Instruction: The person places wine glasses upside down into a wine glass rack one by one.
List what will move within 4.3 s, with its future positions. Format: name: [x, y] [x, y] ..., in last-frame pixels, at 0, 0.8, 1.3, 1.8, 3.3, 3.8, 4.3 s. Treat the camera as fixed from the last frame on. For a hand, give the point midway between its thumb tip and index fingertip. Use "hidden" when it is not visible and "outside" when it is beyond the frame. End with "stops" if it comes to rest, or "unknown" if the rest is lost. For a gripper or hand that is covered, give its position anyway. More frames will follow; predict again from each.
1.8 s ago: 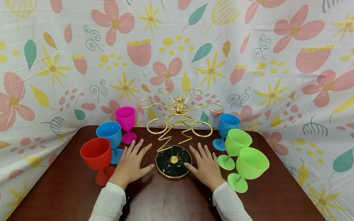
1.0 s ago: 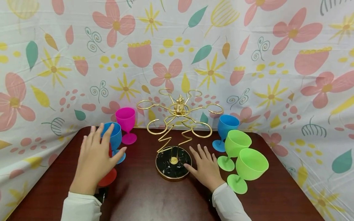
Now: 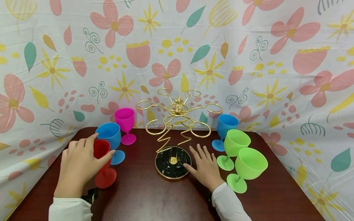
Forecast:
red plastic wine glass: [100, 161] [115, 166] [131, 169] [141, 168] [160, 169] stops
left hand: [111, 143] [116, 145] [125, 151] [137, 154] [165, 164] [163, 160] [169, 160]

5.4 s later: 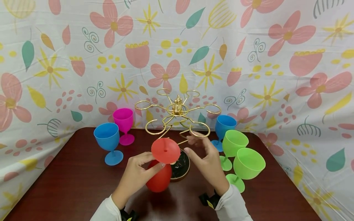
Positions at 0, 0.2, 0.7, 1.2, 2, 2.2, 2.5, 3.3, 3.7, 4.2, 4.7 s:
red plastic wine glass: [160, 170] [159, 171] [152, 172] [139, 163] [147, 140] [152, 142] [156, 145] [156, 148] stops
left hand: [169, 159] [168, 159] [165, 162] [148, 150] [154, 125] [161, 127] [165, 130] [161, 136] [158, 136] [138, 123] [124, 125]
right hand: [193, 141] [201, 133] [205, 127] stops

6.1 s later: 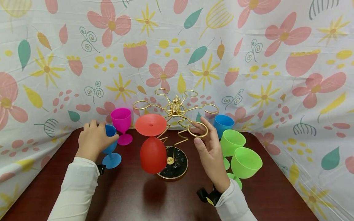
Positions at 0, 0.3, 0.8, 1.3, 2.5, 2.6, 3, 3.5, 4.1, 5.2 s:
blue plastic wine glass: [110, 144] [109, 144] [108, 146] [111, 152] [125, 177] [126, 179] [137, 187] [151, 189] [158, 187] [165, 194]
right hand: [204, 128] [198, 135] [191, 142] unknown

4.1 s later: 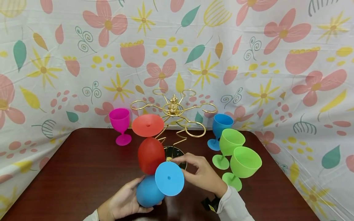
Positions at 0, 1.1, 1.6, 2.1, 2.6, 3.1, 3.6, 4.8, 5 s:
blue plastic wine glass: [155, 188] [163, 195] [166, 196] [167, 199] [169, 199] [168, 197] [169, 192] [181, 160] [183, 156]
left hand: [155, 177] [159, 181] [156, 190] [171, 186] [176, 180] [176, 178] [176, 176] [187, 143] [189, 138]
right hand: [180, 167] [172, 180] [174, 178] [173, 179] [174, 178] [205, 140] [220, 109] [216, 109] [216, 109]

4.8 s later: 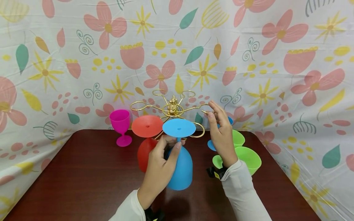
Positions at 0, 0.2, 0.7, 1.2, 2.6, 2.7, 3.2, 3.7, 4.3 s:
blue plastic wine glass: [180, 160] [182, 155] [184, 150] [188, 156] stops
gold wire glass rack with black base: [171, 119] [171, 119] [171, 119] [171, 119] [171, 119] [171, 119] [171, 119] [171, 119] [169, 136]
left hand: [186, 142] [188, 138] [191, 132] [197, 139] [187, 162] [185, 161] [169, 113] [176, 84] [178, 103]

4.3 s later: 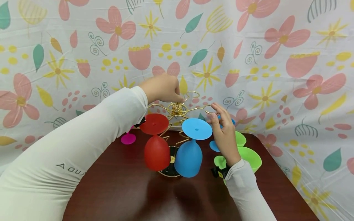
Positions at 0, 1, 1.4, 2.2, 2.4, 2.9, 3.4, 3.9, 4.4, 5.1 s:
red plastic wine glass: [157, 147] [160, 145] [158, 145] [152, 142] [151, 142] [144, 135] [140, 133] stops
blue plastic wine glass: [190, 152] [191, 153] [190, 152] [186, 155] [183, 157] [165, 155] [155, 150] [153, 149] stops
right hand: [217, 109] [207, 95] [201, 96] [208, 99] [211, 101] [214, 107] [215, 113] [213, 112] [211, 104] [211, 105]

